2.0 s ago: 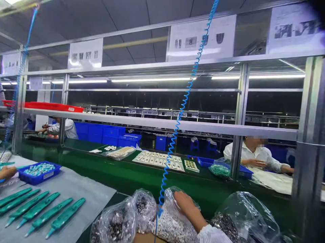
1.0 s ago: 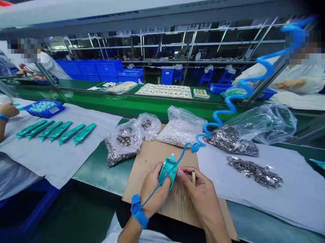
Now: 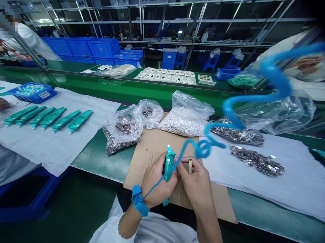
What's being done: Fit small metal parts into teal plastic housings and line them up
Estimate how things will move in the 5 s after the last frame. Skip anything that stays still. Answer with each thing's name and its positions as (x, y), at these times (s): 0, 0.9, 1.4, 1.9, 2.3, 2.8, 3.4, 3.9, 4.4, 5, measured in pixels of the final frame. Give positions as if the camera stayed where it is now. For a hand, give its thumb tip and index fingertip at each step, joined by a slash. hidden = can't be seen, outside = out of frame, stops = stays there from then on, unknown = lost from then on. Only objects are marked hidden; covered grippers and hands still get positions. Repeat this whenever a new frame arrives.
teal plastic housing: (169, 174) (167, 169) (168, 173) (169, 172) (169, 177) (169, 178) (167, 176) (169, 176) (167, 173) (163, 169)
small wooden stick: (190, 167) (186, 164) (189, 168) (189, 169) (190, 168) (191, 170) (187, 169) (189, 168) (189, 171) (183, 172)
left hand: (176, 170)/(178, 157) (174, 165)/(175, 156) (173, 165)/(175, 158) (174, 167)/(177, 156) (174, 167)/(176, 154) (176, 171)/(180, 158) (171, 162)/(174, 161) (172, 159)/(163, 144) (170, 158)/(173, 157) (167, 156)/(163, 144)
right hand: (175, 158)/(176, 162) (174, 156)/(171, 161) (175, 161)/(172, 164) (175, 162)/(172, 164) (177, 162)/(172, 164) (176, 165)/(172, 167) (175, 162)/(171, 165) (178, 159)/(172, 161) (175, 163)/(172, 160) (167, 163)/(165, 159)

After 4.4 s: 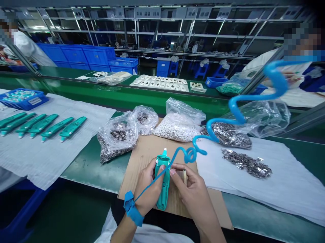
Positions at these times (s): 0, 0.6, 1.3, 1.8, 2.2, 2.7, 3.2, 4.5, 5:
teal plastic housing: (163, 180) (159, 177) (162, 174) (165, 171) (164, 175) stops
small wooden stick: (185, 177) (178, 178) (222, 178) (250, 170) (255, 168) (213, 179) hidden (184, 197) hidden
left hand: (166, 165)/(169, 163) (163, 163)/(159, 151) (160, 159)/(152, 151) (167, 166)/(165, 157) (158, 178)/(166, 171) (158, 178)/(165, 177) (171, 196)/(168, 177) (172, 197)/(167, 177) (172, 197)/(168, 174)
right hand: (170, 170)/(168, 167) (163, 170)/(161, 166) (204, 170)/(203, 169) (241, 167)/(237, 164) (245, 165)/(242, 165) (200, 176)/(196, 173) (179, 194)/(174, 199) (181, 197)/(177, 199) (170, 176)/(163, 175)

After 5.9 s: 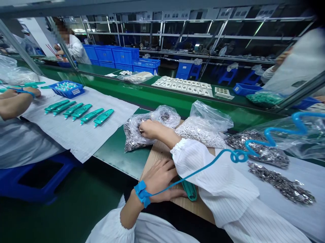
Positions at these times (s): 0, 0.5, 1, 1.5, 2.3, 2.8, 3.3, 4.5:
teal plastic housing: (189, 188) (189, 189) (185, 176) stops
small wooden stick: hidden hidden (148, 120) (198, 173) hidden hidden hidden hidden
left hand: (192, 198)/(187, 173) (191, 198)/(186, 173) (190, 199)/(185, 176) (183, 180)/(183, 170) (179, 174)/(182, 174) (179, 175)/(182, 174) stops
right hand: (141, 134)/(143, 132) (140, 134)/(142, 131) (150, 121)/(150, 121) (192, 172)/(189, 175) (191, 177)/(189, 181) (193, 174)/(186, 175) (165, 117)/(165, 116) (164, 118)/(166, 118)

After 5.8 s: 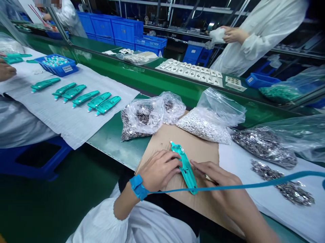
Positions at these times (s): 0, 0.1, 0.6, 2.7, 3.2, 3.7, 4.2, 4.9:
small wooden stick: (209, 178) (207, 176) hidden hidden (203, 168) (206, 166) (207, 168) hidden
left hand: (180, 170)/(182, 169) (181, 170)/(182, 168) (182, 170)/(182, 169) (180, 167)/(182, 167) (180, 165)/(182, 157) (182, 160)/(182, 162) (179, 167)/(185, 160) (174, 165)/(178, 163)
right hand: (203, 175)/(188, 165) (199, 173)/(189, 168) (199, 173)/(188, 173) (198, 172)/(187, 171) (198, 164)/(194, 160) (192, 163)/(190, 152) (196, 165)/(193, 168) (194, 167)/(188, 170)

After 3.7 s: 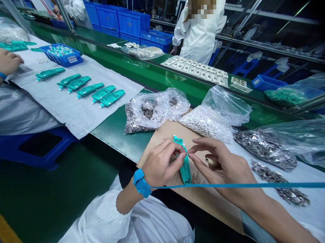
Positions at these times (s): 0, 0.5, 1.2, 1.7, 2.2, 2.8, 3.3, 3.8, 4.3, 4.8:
small wooden stick: (209, 161) (209, 163) hidden hidden (193, 161) (188, 163) (185, 163) (187, 163) (189, 162) (193, 169)
left hand: (185, 154)/(185, 156) (181, 160)/(188, 155) (176, 160)/(180, 157) (180, 165)/(183, 159) (181, 168)/(181, 162) (183, 169)/(181, 163) (181, 168)/(180, 163) stops
right hand: (195, 157)/(194, 147) (199, 160)/(195, 163) (195, 163)/(189, 165) (194, 165)/(186, 161) (212, 142)/(212, 135) (208, 137)/(204, 136) (196, 140)/(197, 140) (200, 145)/(207, 146) (202, 139)/(205, 142) (192, 143)/(197, 149)

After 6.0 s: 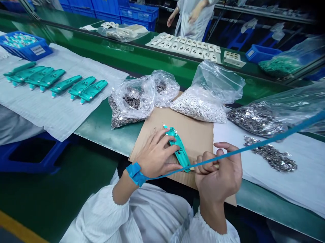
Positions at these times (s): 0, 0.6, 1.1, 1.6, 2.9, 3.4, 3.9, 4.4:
right hand: (217, 149)/(218, 149) (206, 150)/(213, 153) (217, 158)/(222, 161) (207, 156)/(214, 162) (214, 152)/(224, 157) (213, 156)/(223, 161) stops

